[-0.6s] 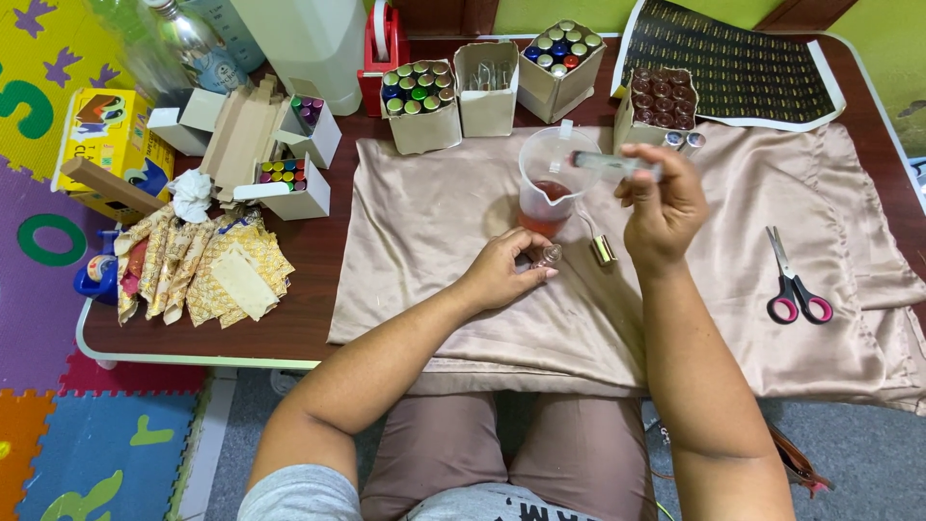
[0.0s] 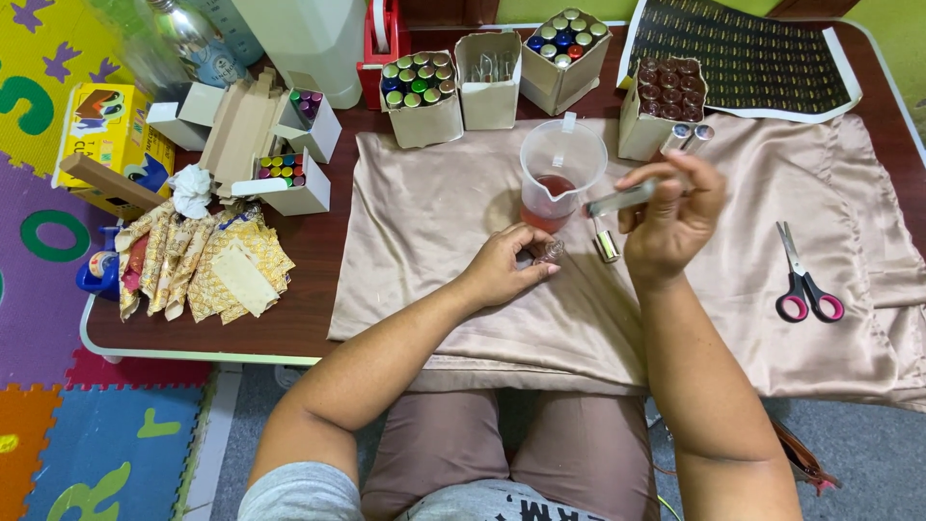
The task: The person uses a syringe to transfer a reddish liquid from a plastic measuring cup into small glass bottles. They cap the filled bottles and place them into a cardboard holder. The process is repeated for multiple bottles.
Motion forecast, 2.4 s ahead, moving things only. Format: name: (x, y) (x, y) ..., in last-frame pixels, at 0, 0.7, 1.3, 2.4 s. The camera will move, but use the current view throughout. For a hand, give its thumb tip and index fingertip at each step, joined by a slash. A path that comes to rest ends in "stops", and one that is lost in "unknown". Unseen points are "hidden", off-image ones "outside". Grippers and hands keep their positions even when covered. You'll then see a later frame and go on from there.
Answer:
clear plastic syringe: (625, 198) (576, 223) (574, 222) (571, 174)
right hand: (681, 182)/(680, 154) (591, 206)/(586, 179) (590, 207)/(583, 183) (575, 163)/(576, 152)

